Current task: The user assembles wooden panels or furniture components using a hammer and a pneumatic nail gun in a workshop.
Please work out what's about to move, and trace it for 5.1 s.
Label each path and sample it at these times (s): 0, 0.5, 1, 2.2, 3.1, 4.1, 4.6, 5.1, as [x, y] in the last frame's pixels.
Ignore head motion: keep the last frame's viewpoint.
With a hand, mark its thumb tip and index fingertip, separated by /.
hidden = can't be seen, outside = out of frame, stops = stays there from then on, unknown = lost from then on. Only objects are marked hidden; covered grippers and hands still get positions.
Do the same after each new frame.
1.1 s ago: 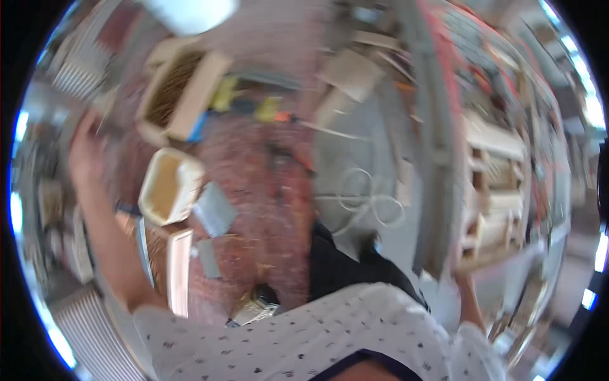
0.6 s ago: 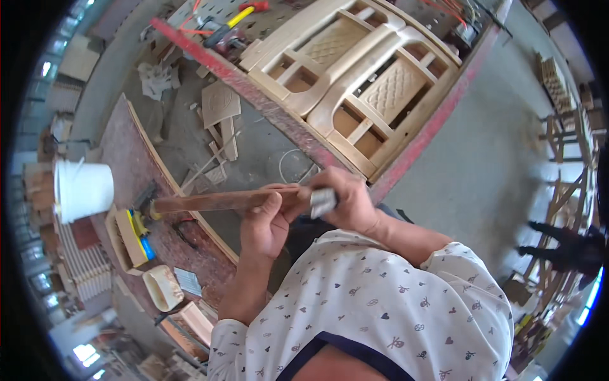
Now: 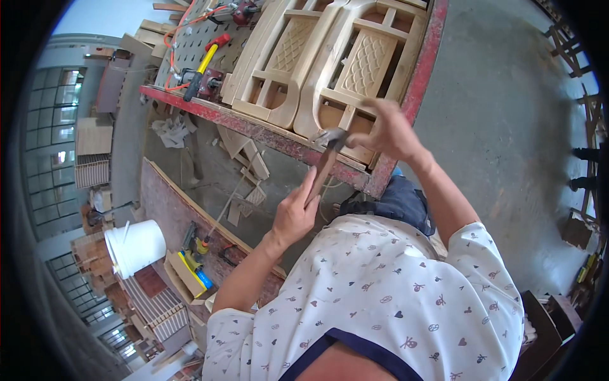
claw hammer with wooden handle: [322, 170] [317, 129] [325, 133] [328, 135] [330, 133] [178, 265] hidden hidden
left hand: [317, 200]/[314, 170] [317, 160]/[313, 133] [314, 160]/[318, 131] [320, 162]/[327, 135] [320, 161]/[327, 132] [208, 275]/[187, 274] [208, 306]/[206, 307] [203, 294]/[204, 290]
right hand: [356, 132]/[358, 107] [381, 139]/[388, 120] [380, 139]/[388, 120] unknown

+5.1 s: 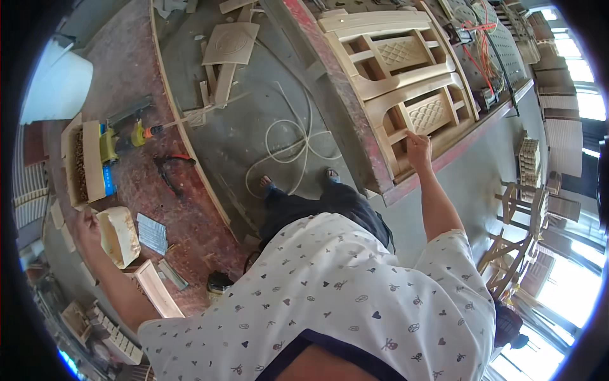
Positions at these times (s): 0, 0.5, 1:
left hand: [116, 211]/[118, 205] [218, 228]/[215, 218] [290, 254]/[286, 246]

